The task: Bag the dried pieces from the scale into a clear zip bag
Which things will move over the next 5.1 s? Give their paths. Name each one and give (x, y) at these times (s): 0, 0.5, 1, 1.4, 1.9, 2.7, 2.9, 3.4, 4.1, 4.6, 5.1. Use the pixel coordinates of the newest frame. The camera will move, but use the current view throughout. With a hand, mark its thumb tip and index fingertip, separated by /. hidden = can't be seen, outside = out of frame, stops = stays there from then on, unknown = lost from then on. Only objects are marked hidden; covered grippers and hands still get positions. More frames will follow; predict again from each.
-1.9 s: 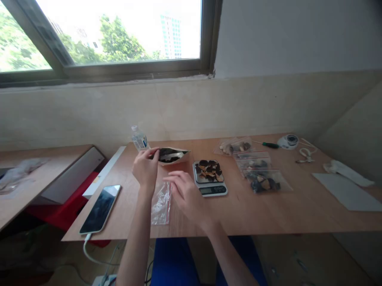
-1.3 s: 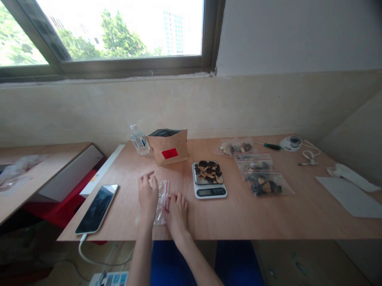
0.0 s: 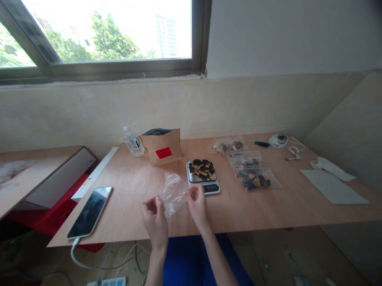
clear zip bag: (173, 195) (178, 188) (183, 187) (186, 187) (188, 188) (178, 186) (178, 186) (181, 187) stops
dried brown and tan pieces: (202, 170) (201, 168) (200, 167) (199, 167) (193, 168) (198, 166) (197, 168) (199, 166) (184, 190) stops
left hand: (160, 196)/(159, 198) (169, 189)/(166, 189) (174, 187)/(172, 186) (177, 185)/(176, 180) (179, 186)/(179, 179) (165, 188)/(164, 181) (165, 189)/(164, 183) (167, 189)/(168, 182) (173, 187)/(173, 180) stops
right hand: (187, 191)/(190, 191) (198, 174)/(206, 159) (207, 172)/(207, 166) (213, 168)/(211, 168) (190, 164)/(188, 164) (193, 173)/(191, 166) (192, 174)/(198, 160) (205, 170)/(202, 166) (207, 162)/(200, 159) (211, 165)/(207, 160) (214, 171)/(213, 168)

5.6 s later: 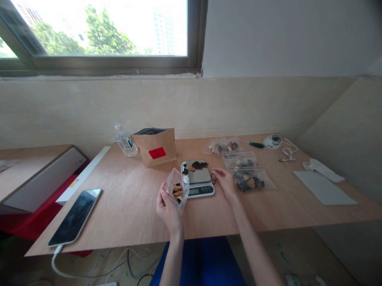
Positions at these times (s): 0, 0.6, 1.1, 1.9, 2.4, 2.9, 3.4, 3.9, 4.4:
clear zip bag: (177, 189) (180, 185) (175, 186) (172, 187) (171, 186) (176, 183) (170, 185) (170, 187) (174, 187)
dried brown and tan pieces: (178, 191) (180, 188) (176, 187) (173, 189) (171, 188) (176, 184) (170, 186) (171, 189) (174, 188)
left hand: (164, 190)/(165, 183) (167, 185)/(168, 178) (162, 186)/(163, 179) (159, 187)/(160, 180) (158, 185)/(159, 179) (164, 180)/(165, 175) (156, 185)/(158, 179) (155, 187)/(157, 182) (159, 186)/(160, 181)
right hand: (213, 171)/(213, 169) (210, 169)/(205, 167) (216, 181)/(215, 183) (190, 170)/(192, 163) (202, 165)/(199, 162) (180, 167)/(175, 163) (184, 170)/(181, 160) (187, 170)/(184, 168) (175, 173)/(172, 166)

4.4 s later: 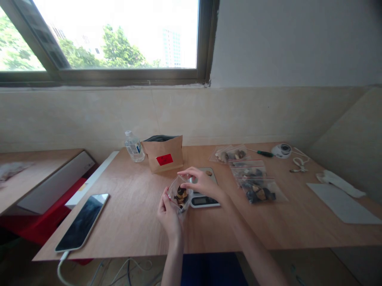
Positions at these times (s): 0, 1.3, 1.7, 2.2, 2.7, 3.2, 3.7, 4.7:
clear zip bag: (181, 195) (180, 195) (182, 194) (189, 198) (204, 206) stops
dried brown and tan pieces: (181, 196) (180, 197) (183, 194) (190, 199) (206, 207) (205, 208) stops
left hand: (166, 194)/(167, 188) (165, 195)/(166, 188) (167, 193)/(169, 186) (177, 185)/(180, 181) (192, 200)/(195, 192) (190, 195)/(189, 198) (184, 191)/(187, 191) (186, 194)/(186, 195)
right hand: (183, 181)/(179, 173) (208, 175)/(206, 173) (192, 176)/(188, 170) (201, 188)/(192, 178) (217, 186)/(214, 185) (219, 193)/(214, 192) stops

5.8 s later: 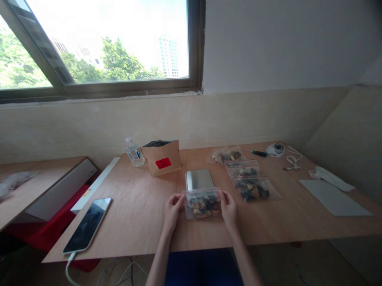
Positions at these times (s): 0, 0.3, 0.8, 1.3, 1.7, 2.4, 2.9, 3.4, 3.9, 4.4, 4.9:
left hand: (184, 196)/(185, 198) (185, 197)/(185, 197) (184, 197)/(186, 196) (184, 197)/(185, 198) (184, 197)/(184, 199) (187, 197)/(187, 198) (186, 198)/(186, 200) (189, 200)/(189, 199) (189, 200)/(189, 200) (191, 201)/(192, 201) (191, 202)/(192, 202)
right hand: (221, 192)/(218, 192) (220, 193)/(219, 193) (219, 193)/(217, 192) (218, 193)/(217, 192) (219, 193)/(218, 193) (217, 194)/(216, 193) (218, 195)/(217, 194) (214, 196)/(213, 195) (214, 196)/(214, 196) (211, 199)/(209, 199) (211, 199)/(210, 199)

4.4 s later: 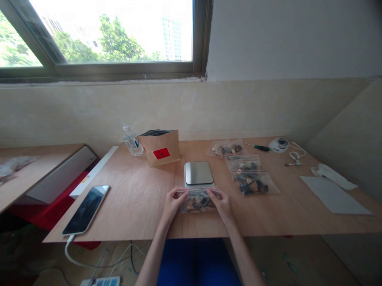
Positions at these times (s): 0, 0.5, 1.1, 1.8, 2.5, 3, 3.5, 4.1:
clear zip bag: (198, 201) (197, 202) (197, 204) (197, 203) (195, 205) (192, 206) (193, 204) (247, 187)
dried brown and tan pieces: (198, 203) (198, 205) (197, 206) (197, 206) (195, 207) (192, 207) (193, 206) (248, 190)
left hand: (188, 193)/(189, 192) (188, 193)/(189, 193) (191, 196)/(191, 196) (193, 197)/(193, 195) (192, 197)/(193, 197) (190, 195)/(191, 196) (183, 190)/(190, 198) (174, 185)/(187, 193)
right hand: (208, 191)/(207, 191) (208, 191)/(207, 191) (204, 195)/(203, 193) (205, 195)/(203, 196) (199, 197)/(198, 198) (196, 195)/(194, 196) (203, 192)/(202, 193) (266, 175)/(257, 182)

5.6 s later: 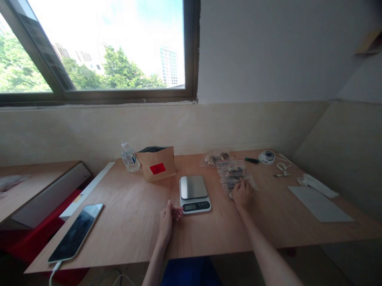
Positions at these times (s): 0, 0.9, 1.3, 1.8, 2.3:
brown paper pouch with red label: (157, 164) (158, 164) (165, 175) (171, 183) (171, 184)
clear zip bag: (236, 184) (236, 185) (236, 186) (236, 187) (207, 210)
dried brown and tan pieces: (235, 187) (235, 187) (235, 188) (235, 189) (207, 213)
left hand: (171, 202)/(182, 210) (156, 179)/(150, 172) (164, 195)/(159, 188) (167, 204)/(155, 194) (192, 215)/(195, 224)
right hand: (240, 184)/(241, 179) (240, 184)/(240, 180) (240, 185)/(240, 180) (237, 189)/(234, 183) (210, 203)/(209, 204)

